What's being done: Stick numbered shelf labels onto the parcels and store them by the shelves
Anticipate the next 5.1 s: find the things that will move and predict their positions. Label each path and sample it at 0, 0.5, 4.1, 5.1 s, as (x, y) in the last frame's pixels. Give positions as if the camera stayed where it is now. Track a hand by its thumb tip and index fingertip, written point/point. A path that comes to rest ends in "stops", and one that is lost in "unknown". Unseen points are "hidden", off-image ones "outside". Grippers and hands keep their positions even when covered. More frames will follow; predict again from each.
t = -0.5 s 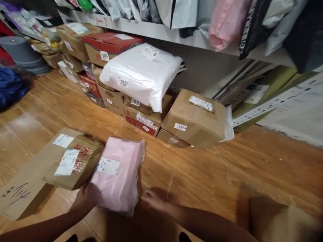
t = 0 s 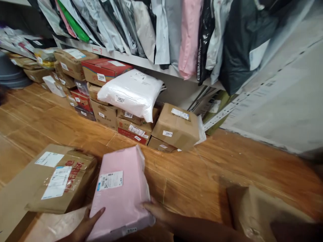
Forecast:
pink plastic-wrapped parcel: (121, 192) (156, 184) (158, 108) (158, 108)
brown cardboard box with red-printed tape: (64, 182) (64, 182) (154, 207) (177, 110)
left hand: (105, 205)/(98, 206) (130, 209)/(121, 193) (127, 216)/(133, 198) (92, 176)/(92, 175)
right hand: (142, 208)/(139, 197) (189, 231)/(182, 209) (172, 211)/(166, 221) (199, 105)/(193, 108)

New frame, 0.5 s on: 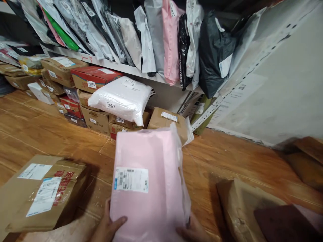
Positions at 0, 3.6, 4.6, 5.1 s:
pink plastic-wrapped parcel: (149, 185) (148, 112) stops
brown cardboard box with red-printed tape: (51, 194) (147, 208) (166, 113) (168, 123)
long flat cardboard box with handwriting: (18, 188) (18, 188) (18, 188) (21, 199)
left hand: (124, 212)/(114, 198) (120, 218)/(127, 202) (84, 183)/(84, 183) unknown
right hand: (180, 226)/(174, 207) (164, 209)/(159, 220) (185, 108)/(180, 111) unknown

